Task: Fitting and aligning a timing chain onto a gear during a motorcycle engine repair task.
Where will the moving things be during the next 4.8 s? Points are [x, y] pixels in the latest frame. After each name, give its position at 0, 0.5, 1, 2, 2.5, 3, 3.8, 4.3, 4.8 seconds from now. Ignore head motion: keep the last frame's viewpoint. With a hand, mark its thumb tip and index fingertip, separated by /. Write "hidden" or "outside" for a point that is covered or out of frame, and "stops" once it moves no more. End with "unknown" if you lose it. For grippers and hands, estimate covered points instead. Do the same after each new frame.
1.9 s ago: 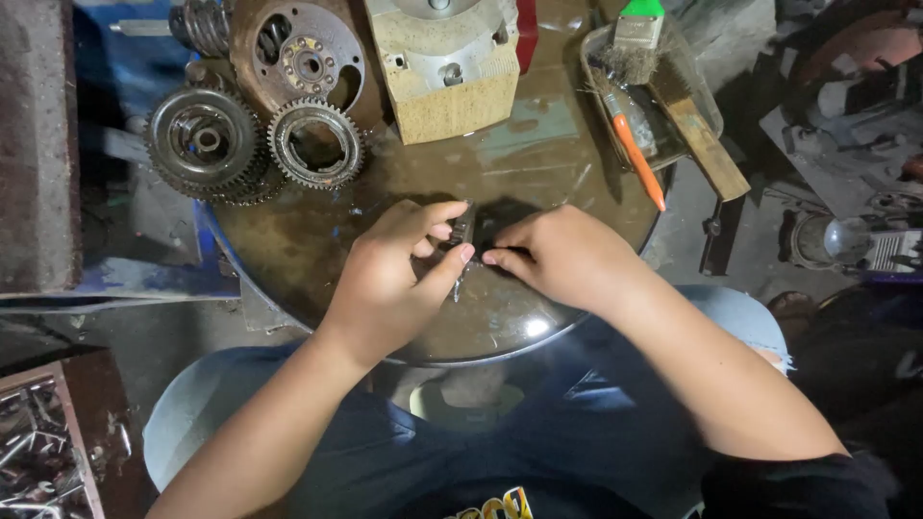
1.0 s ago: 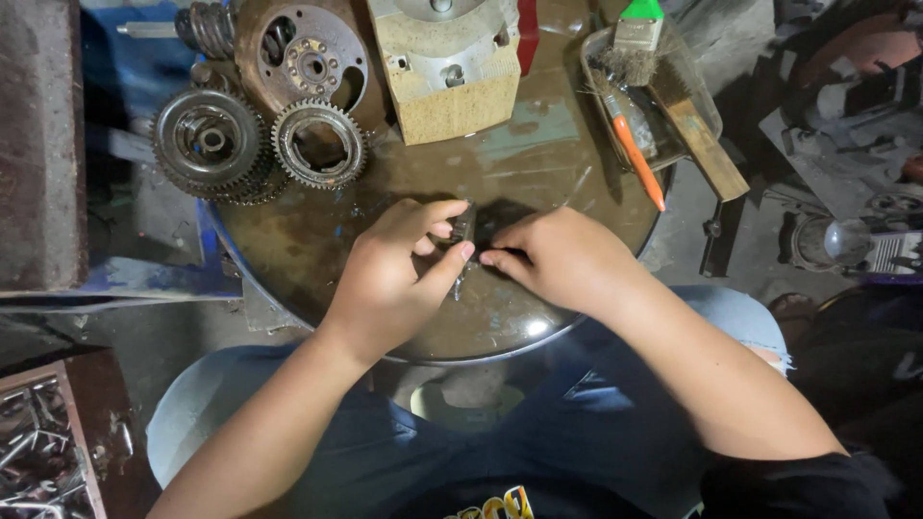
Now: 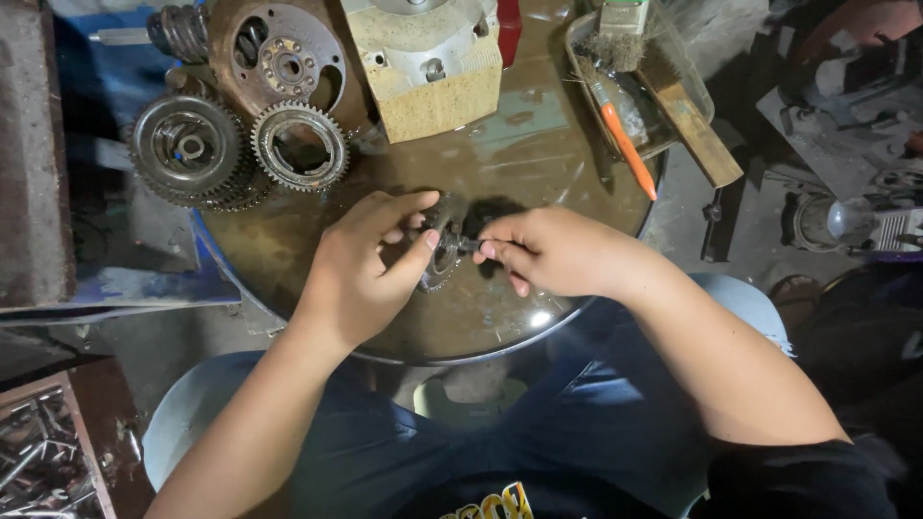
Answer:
thin metal file: [469, 245] [459, 256] [462, 248] [466, 265] [465, 264] [463, 267] [473, 213] [467, 220] [466, 224]
left hand: [430, 233]/[431, 200] [429, 232]/[432, 202] [431, 234]/[430, 204] [438, 239]/[441, 204] [444, 244]/[445, 208] [440, 241]/[441, 205] [415, 220]/[430, 193] [424, 228]/[437, 199] [426, 229]/[437, 200]
right hand: [487, 251]/[494, 275] [476, 256]/[464, 266] [476, 256]/[467, 259] [475, 271]/[468, 276] [476, 265]/[470, 277] [474, 269]/[467, 280] [495, 221]/[489, 209] [481, 223]/[483, 211] [479, 232]/[483, 222]

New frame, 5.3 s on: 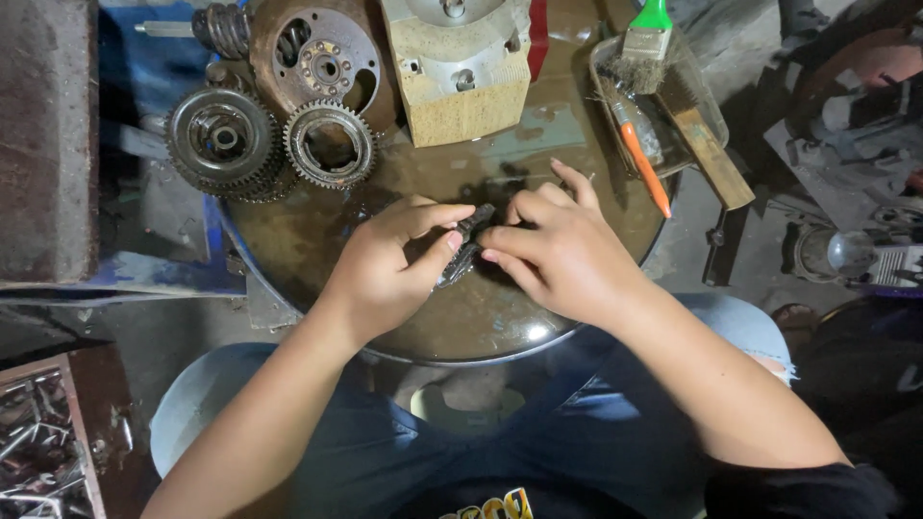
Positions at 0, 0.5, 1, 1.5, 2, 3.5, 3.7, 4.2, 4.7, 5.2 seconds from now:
thin metal file: [470, 254] [478, 239] [493, 213] [501, 209] [496, 215] [458, 289] [453, 287] [459, 282] [462, 281] [484, 259]
right hand: [486, 254]/[491, 250] [488, 243]/[500, 242] [511, 215]/[513, 203] [521, 209]/[525, 200] [515, 218]/[518, 211] [472, 281]/[477, 276] [470, 280]/[478, 275] [475, 278]/[485, 272] [484, 277]/[487, 273] [504, 258]/[506, 253]

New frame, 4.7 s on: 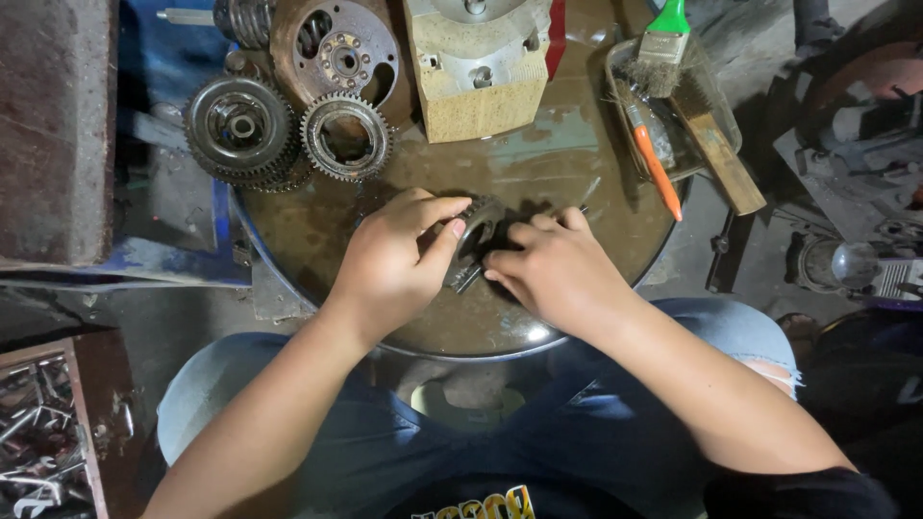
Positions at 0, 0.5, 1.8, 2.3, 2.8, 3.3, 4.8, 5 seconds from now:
thin metal file: [472, 277] [494, 256] [515, 217] [511, 223] [508, 227] [505, 234] [516, 209] [514, 214]
right hand: [493, 274]/[497, 270] [514, 255]/[516, 250] [536, 218]/[541, 205] [529, 224]/[534, 211] [528, 226]/[531, 212] [529, 228]/[529, 220] [537, 210]/[547, 208] [537, 213]/[547, 213]

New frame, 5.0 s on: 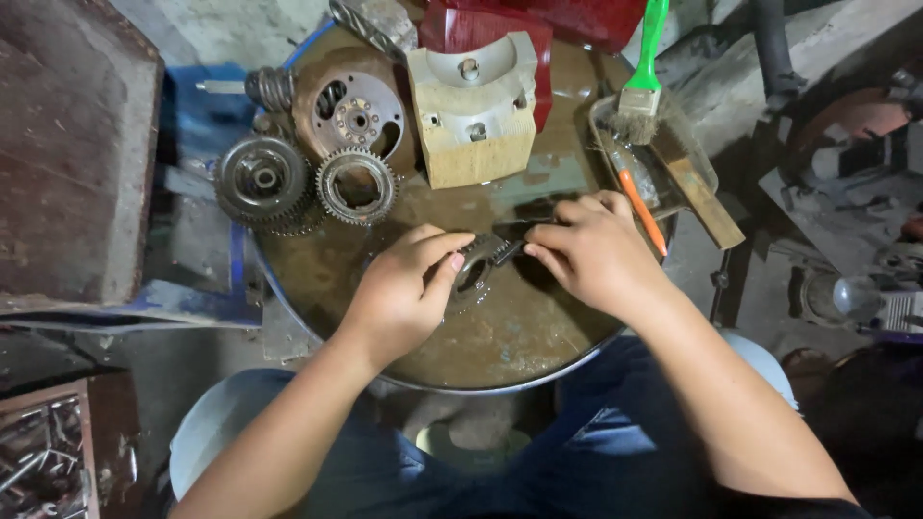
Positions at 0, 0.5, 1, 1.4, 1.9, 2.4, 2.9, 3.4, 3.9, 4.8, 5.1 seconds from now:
thin metal file: [511, 251] [489, 263] [498, 251] [495, 254] [507, 243] [508, 241] [499, 249] [494, 258] [499, 254] [511, 249] [500, 254]
right hand: [532, 250]/[541, 250] [502, 269]/[512, 270] [515, 251]/[518, 246] [512, 255]/[521, 250] [521, 243]/[533, 238] [524, 239]/[537, 237] [515, 248]/[526, 244] [507, 258]/[520, 257] [514, 252]/[530, 253] [528, 245]/[539, 240] [516, 253]/[531, 251]

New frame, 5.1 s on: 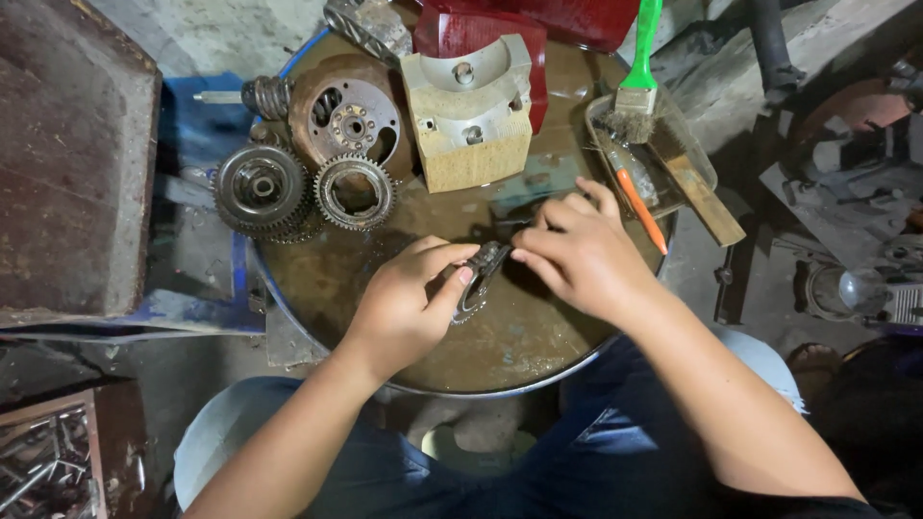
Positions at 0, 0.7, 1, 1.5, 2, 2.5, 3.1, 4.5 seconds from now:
thin metal file: [499, 258] [467, 308] [471, 302] [468, 309] [468, 316] [474, 315] [466, 325] [495, 291]
right hand: [514, 256]/[530, 254] [485, 298]/[494, 295] [490, 292]/[498, 291] [484, 300]/[496, 299] [483, 310]/[494, 305] [489, 310]/[500, 306] [481, 320]/[487, 314] [511, 283]/[511, 274]

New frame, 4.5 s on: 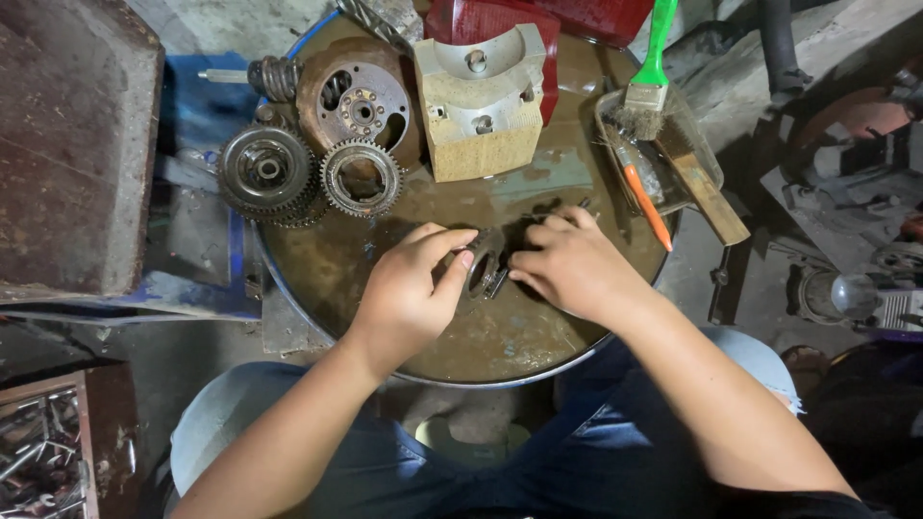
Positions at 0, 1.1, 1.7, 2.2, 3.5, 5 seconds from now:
thin metal file: [499, 283] [506, 261] [507, 259] [513, 243] [506, 253] [503, 264]
right hand: [515, 275]/[515, 267] [524, 259]/[523, 250] [525, 250]/[526, 245] [531, 235]/[538, 231] [525, 246]/[529, 240] [515, 261]/[520, 248]

